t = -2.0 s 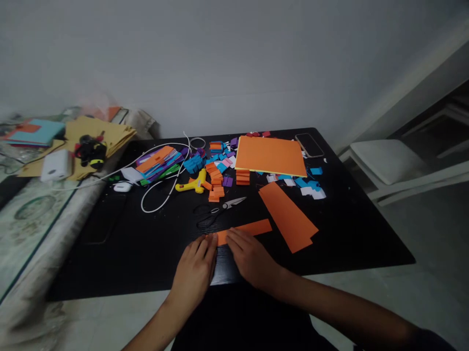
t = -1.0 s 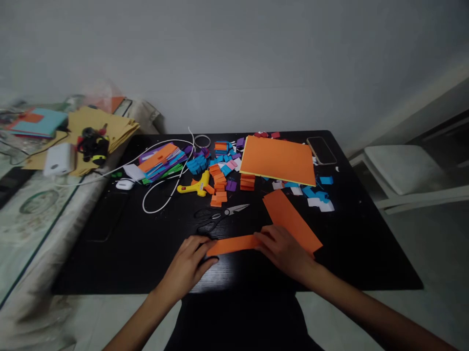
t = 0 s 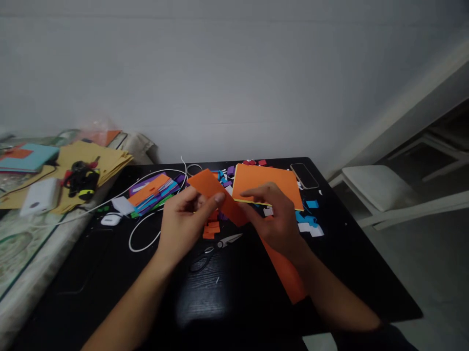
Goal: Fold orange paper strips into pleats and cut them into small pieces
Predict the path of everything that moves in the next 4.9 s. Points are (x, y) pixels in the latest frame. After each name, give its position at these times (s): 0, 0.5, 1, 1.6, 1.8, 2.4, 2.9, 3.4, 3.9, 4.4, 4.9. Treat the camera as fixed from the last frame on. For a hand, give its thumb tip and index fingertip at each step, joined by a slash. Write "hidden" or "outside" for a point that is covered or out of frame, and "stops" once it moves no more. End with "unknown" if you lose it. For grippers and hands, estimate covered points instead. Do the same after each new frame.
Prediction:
long orange paper strip: (224, 200) (240, 198) (237, 205) (230, 226) (228, 228) (210, 203) (224, 217) (219, 231) (216, 233) (235, 209) (220, 230)
left hand: (221, 196)/(213, 210) (216, 210)/(229, 205) (232, 209)/(230, 219) (229, 206)/(227, 210) (231, 204)/(228, 205) (187, 184)/(182, 190) (207, 208)/(206, 208) (226, 220)/(221, 229) (231, 219)/(225, 229) (203, 217)/(201, 225) (215, 204)/(214, 211)
right hand: (242, 203)/(241, 199) (240, 193)/(249, 176) (245, 190)/(243, 198) (230, 209)/(229, 217) (228, 212)/(228, 221) (238, 209)/(240, 215) (252, 205)/(252, 211) (247, 213)/(247, 220) (232, 213)/(235, 219) (263, 189)/(264, 194) (241, 207)/(244, 212)

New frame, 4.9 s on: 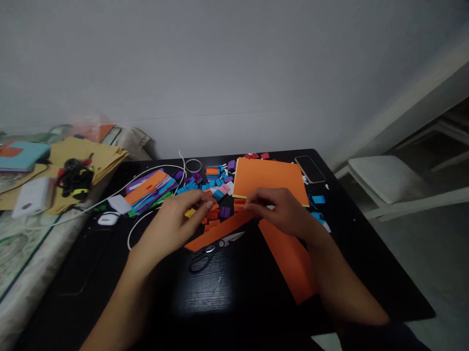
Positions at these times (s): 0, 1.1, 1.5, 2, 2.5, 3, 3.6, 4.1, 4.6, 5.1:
long orange paper strip: (220, 231) (212, 237) (222, 227) (228, 213) (227, 211) (232, 214) (228, 237) (231, 242) (233, 243) (236, 239)
left hand: (213, 203)/(213, 210) (235, 207)/(239, 229) (236, 237)/(236, 208) (232, 221)/(228, 219) (226, 211)/(231, 203) (228, 213)/(238, 198) (234, 214)/(242, 194) (237, 210)/(236, 194) (236, 211)/(237, 195) (242, 210)/(237, 210)
right hand: (242, 206)/(246, 210) (242, 231)/(235, 206) (241, 220)/(237, 200) (245, 213)/(242, 196) (246, 201)/(245, 193) (246, 194)/(249, 188) (246, 193)/(249, 187) (242, 195)/(241, 188) (242, 196)/(245, 190) (241, 196)/(248, 186)

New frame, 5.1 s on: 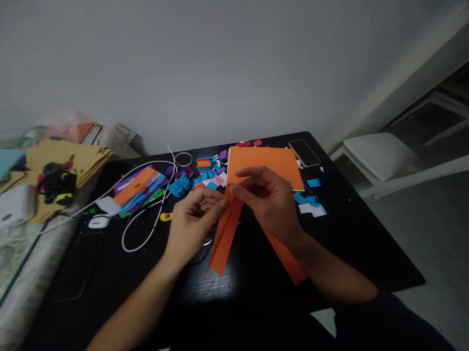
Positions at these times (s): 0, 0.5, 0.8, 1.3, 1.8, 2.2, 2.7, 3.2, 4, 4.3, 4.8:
long orange paper strip: (226, 232) (228, 233) (233, 232) (234, 227) (224, 215) (199, 189) (213, 227) (213, 229) (206, 237) (204, 235) (198, 241)
left hand: (231, 201)/(226, 202) (228, 201)/(224, 204) (231, 206)/(223, 211) (218, 195)/(216, 202) (201, 184)/(198, 194) (163, 178)/(158, 185) (234, 223)/(231, 234) (234, 205)/(232, 214) (224, 200)/(224, 210) (224, 202)/(221, 214) (223, 203)/(220, 219)
right hand: (227, 188)/(235, 176) (223, 193)/(230, 179) (225, 190)/(228, 179) (215, 198)/(225, 210) (211, 212)/(216, 216) (225, 207)/(232, 207) (226, 219)/(227, 202) (224, 197)/(234, 192) (226, 199)/(222, 190) (223, 202)/(224, 195) (225, 209)/(221, 199)

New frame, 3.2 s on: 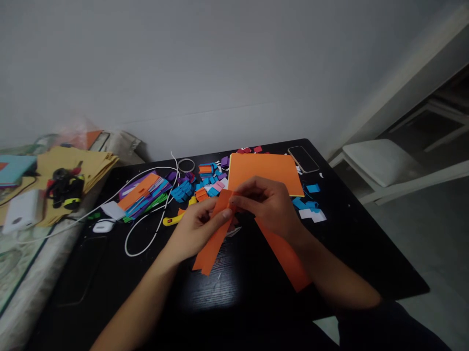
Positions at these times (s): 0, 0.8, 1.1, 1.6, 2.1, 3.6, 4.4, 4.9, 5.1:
long orange paper strip: (215, 232) (208, 239) (207, 237) (201, 244) (201, 243) (201, 242) (203, 241) (203, 245) (202, 246)
left hand: (235, 209)/(233, 218) (226, 204)/(226, 214) (226, 206)/(223, 218) (225, 207)/(222, 222) (226, 210)/(219, 223) (225, 211)/(222, 218) stops
right hand: (226, 202)/(236, 197) (227, 204)/(224, 195) (225, 207)/(226, 199) (226, 213)/(223, 203) (226, 216)/(225, 207) (226, 215)/(225, 211) (226, 217)/(221, 215) stops

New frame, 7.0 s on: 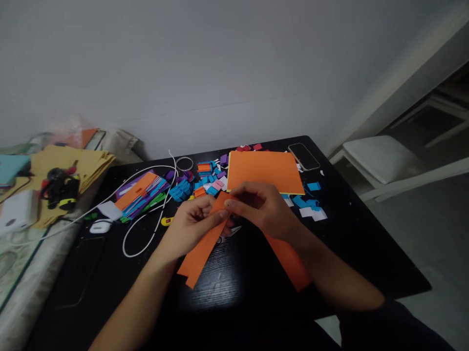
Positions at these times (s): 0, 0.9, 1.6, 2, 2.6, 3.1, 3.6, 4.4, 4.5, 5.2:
long orange paper strip: (206, 241) (218, 214) (222, 213) (241, 256) (239, 261) stops
left hand: (232, 212)/(226, 220) (225, 214)/(218, 221) (224, 214)/(219, 228) (230, 258)/(233, 254) (232, 269)/(235, 264) (231, 277)/(238, 270) (235, 275)/(239, 271) (234, 280)/(240, 276) (234, 281)/(240, 278) (232, 289)/(242, 272)
right hand: (224, 204)/(228, 206) (243, 174)/(248, 182) (235, 196)/(244, 176) (261, 249)/(257, 249) (249, 266)/(247, 270) (252, 268)/(252, 272) (252, 267)/(253, 273) (256, 271)/(248, 272) (258, 271)/(248, 270) (261, 282)/(248, 270)

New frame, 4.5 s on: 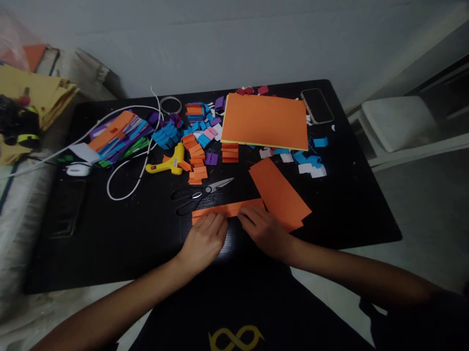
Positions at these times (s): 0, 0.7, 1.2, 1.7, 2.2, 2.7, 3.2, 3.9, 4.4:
left hand: (221, 225)/(227, 223) (219, 232)/(229, 219) (227, 233)/(231, 214) (230, 231)/(231, 213) (229, 231)/(231, 216) (212, 233)/(206, 215) (202, 236)/(197, 217) (231, 238)/(226, 215) (221, 233)/(211, 212)
right hand: (245, 218)/(236, 218) (247, 227)/(236, 218) (244, 226)/(239, 210) (264, 218)/(262, 205) (238, 229)/(230, 215) (237, 229)/(230, 216) (238, 230)/(229, 216) (240, 228)/(235, 212) (255, 223)/(254, 206)

